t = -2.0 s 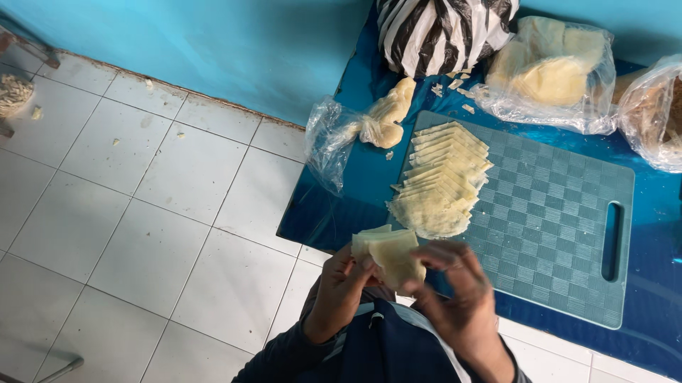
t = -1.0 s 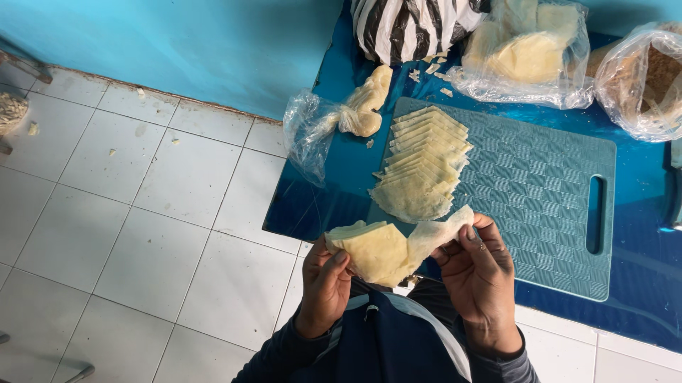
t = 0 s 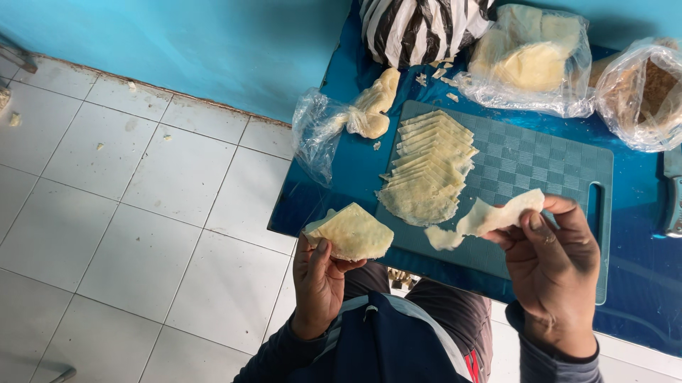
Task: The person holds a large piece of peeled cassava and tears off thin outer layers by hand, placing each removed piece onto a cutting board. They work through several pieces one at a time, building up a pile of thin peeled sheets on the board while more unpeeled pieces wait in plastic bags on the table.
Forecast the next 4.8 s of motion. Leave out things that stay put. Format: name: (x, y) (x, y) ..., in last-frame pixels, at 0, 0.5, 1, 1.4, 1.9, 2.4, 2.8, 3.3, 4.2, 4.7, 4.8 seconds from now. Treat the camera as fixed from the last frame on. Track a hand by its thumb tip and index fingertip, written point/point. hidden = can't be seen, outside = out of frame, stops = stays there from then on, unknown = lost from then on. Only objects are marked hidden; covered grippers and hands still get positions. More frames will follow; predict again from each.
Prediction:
stack of thin pale yellow sheets: (352, 234) (360, 244) (375, 242) (391, 250) (391, 256) (394, 268) (385, 262) (352, 248) (364, 249) (382, 251) (382, 254)
torn pale yellow sheet: (488, 217) (461, 67) (430, 82) stops
thin pale yellow sheet: hidden hidden hidden hidden hidden (430, 260) (464, 233) (424, 195) (419, 200) (420, 207) (420, 207)
left hand: (323, 243)/(327, 221) (331, 246)/(338, 225) (354, 247)/(362, 229) (386, 266)/(390, 253) (395, 273)/(392, 259) (390, 281)/(389, 263) (358, 266)/(361, 247) (334, 252)/(336, 237) (351, 255)/(352, 242) (384, 272)/(384, 251) (385, 276)/(384, 252)
right hand: (534, 217)/(533, 200) (488, 39)/(491, 30) (399, 254)/(399, 222) (405, 277)/(420, 253) (402, 284)/(420, 265) (448, 258)/(443, 250) (499, 221)/(494, 212) (424, 204)/(423, 188) (400, 228)/(404, 208) (397, 274)/(409, 254) (401, 273)/(409, 258)

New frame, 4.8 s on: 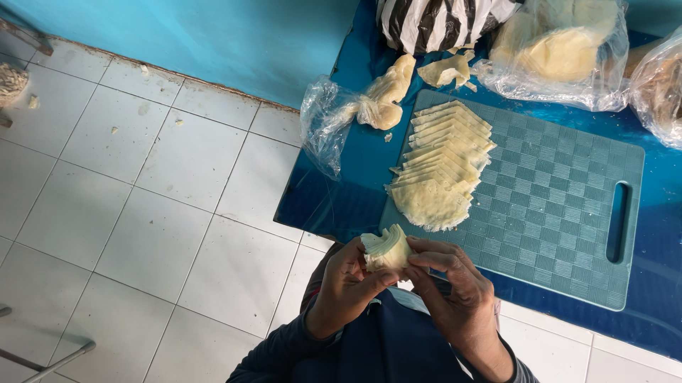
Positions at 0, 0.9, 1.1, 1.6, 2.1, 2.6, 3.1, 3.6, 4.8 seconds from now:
stack of thin pale yellow sheets: (387, 251) (394, 269) (395, 264) (359, 249) (354, 244) (357, 247) (376, 253) (393, 258) (397, 275)
thin pale yellow sheet: hidden (435, 250) (454, 239) (462, 184) (428, 199) (428, 201) (429, 210) stops
left hand: (389, 274)/(390, 249) (370, 271)/(379, 260) (363, 263)/(371, 249) (332, 249)/(341, 234) (331, 245)/(340, 230) (334, 248)/(341, 234) (360, 254)/(365, 246) (390, 273)/(394, 255) (379, 279)/(385, 262)
right hand: (406, 272)/(415, 258) (460, 244)/(451, 232) (486, 232)/(479, 220) (467, 195)/(472, 191) (418, 215)/(421, 199) (413, 224)/(411, 203) (415, 255)/(425, 232) (415, 277)/(421, 264) (463, 251)/(450, 249)

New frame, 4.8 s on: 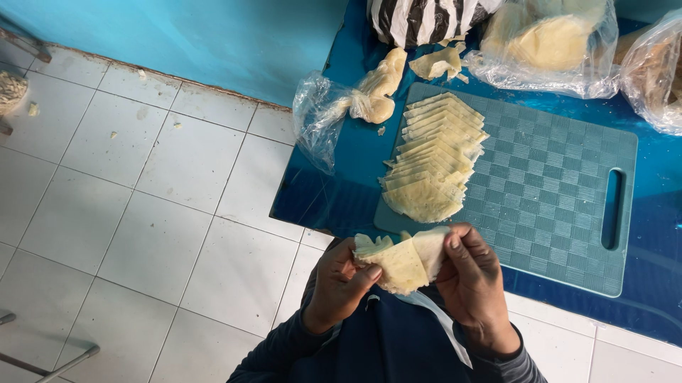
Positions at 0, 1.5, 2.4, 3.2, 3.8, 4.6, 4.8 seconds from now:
stack of thin pale yellow sheets: (392, 264) (346, 244) (396, 249) (396, 261) (381, 270) (382, 253) (383, 251)
thin pale yellow sheet: (430, 249) (419, 202) stops
thin pale yellow sheet: hidden hidden hidden (423, 252) (537, 200) (540, 117) (540, 115)
left hand: (375, 268)/(380, 251) (327, 248)/(328, 222) (396, 265)/(397, 241) (395, 268)/(393, 252) (362, 276)/(367, 240) (370, 259)/(372, 231) (373, 258)/(375, 229)
right hand: (457, 238)/(444, 237) (403, 225)/(401, 203) (419, 275)/(422, 258) (447, 253)/(429, 246) (568, 193)/(563, 180) (519, 135)/(516, 116) (518, 134)/(517, 115)

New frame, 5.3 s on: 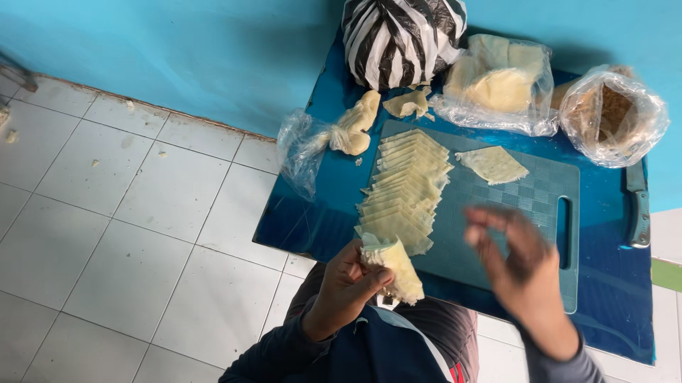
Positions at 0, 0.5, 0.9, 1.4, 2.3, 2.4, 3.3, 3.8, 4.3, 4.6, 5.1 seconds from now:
stack of thin pale yellow sheets: (392, 267) (404, 283) (397, 293) (367, 276) (364, 261) (363, 262) (399, 262) (398, 278) (402, 281) stops
thin pale yellow sheet: hidden hidden (430, 285) (546, 185) (495, 158) (495, 159) (498, 170) stops
left hand: (384, 276)/(386, 249) (407, 309)/(407, 280) (398, 304)/(397, 278) (357, 280)/(359, 249) (357, 266)/(355, 240) (357, 267)/(355, 240) (394, 271)/(396, 256) (397, 291)/(399, 274) (413, 300)/(404, 279) (411, 296)/(408, 276) (412, 297)/(413, 277)
right hand: (470, 238)/(471, 219) (419, 319)/(430, 292) (442, 294)/(435, 285) (567, 184)/(568, 179) (491, 177)/(488, 160) (491, 179)/(488, 162) (411, 293)/(427, 263) (425, 298)/(421, 286) (422, 300)/(423, 288) (429, 303)/(425, 295) (431, 301)/(429, 300)

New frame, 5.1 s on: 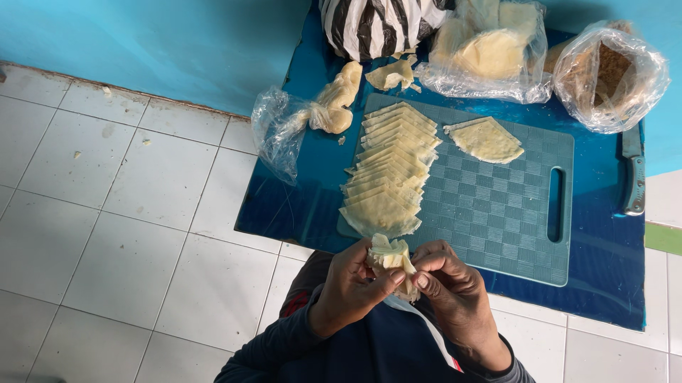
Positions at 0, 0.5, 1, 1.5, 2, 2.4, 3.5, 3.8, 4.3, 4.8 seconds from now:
stack of thin pale yellow sheets: (391, 260) (396, 257) (396, 254) (395, 253) (395, 256) (396, 263) (353, 249) (346, 242) (348, 235) (352, 234)
thin pale yellow sheet: hidden hidden hidden hidden hidden (421, 278) (513, 192) (532, 109) (485, 129) (487, 127)
left hand: (398, 276)/(399, 255) (404, 274)/(403, 252) (403, 269)/(401, 251) (400, 266)/(397, 251) (406, 282)/(402, 253) (402, 279)/(400, 254) (334, 240)/(340, 215) (329, 235)/(331, 213) (334, 229)/(334, 208) (340, 230)/(342, 210)
right hand: (418, 279)/(416, 278) (424, 269)/(417, 266) (419, 287)/(419, 274) (407, 295)/(417, 275) (423, 284)/(415, 281) (436, 271)/(425, 265) (544, 186)/(536, 181) (533, 117)/(539, 119) (483, 140)/(484, 129) (477, 145)/(479, 131)

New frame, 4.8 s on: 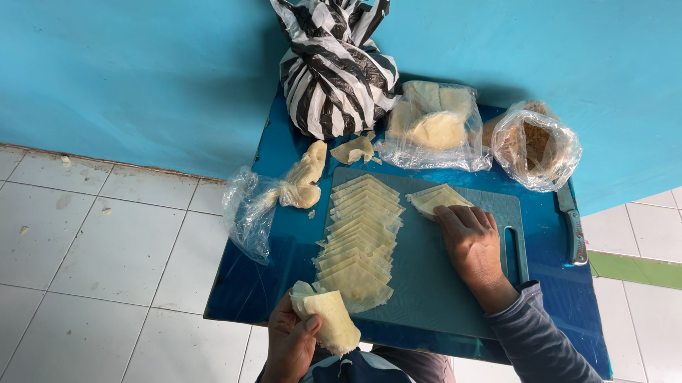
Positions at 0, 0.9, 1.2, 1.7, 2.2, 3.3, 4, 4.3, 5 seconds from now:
stack of thin pale yellow sheets: (327, 318) (361, 318) (380, 331) (385, 344) (377, 344) (363, 331) (368, 338) (366, 340) (348, 353)
thin pale yellow sheet: (445, 204) (451, 222) stops
thin pale yellow sheet: hidden hidden hidden hidden (405, 336) hidden hidden (395, 348) (442, 314)
left hand: (315, 317)/(316, 291) (353, 327)/(354, 297) (375, 342)/(378, 322) (390, 356)/(383, 335) (378, 354)/(374, 335) (367, 356)/(365, 329) (377, 364)/(372, 332) (374, 358)/(370, 326) (332, 354)/(334, 305)
right hand: (439, 220)/(439, 208) (426, 299)/(428, 276) (390, 365)/(405, 327) (411, 366)/(409, 341) (416, 342)/(408, 330) (384, 372)/(388, 343) (391, 379)/(394, 355) (411, 341)/(410, 332) (464, 306)/(459, 300)

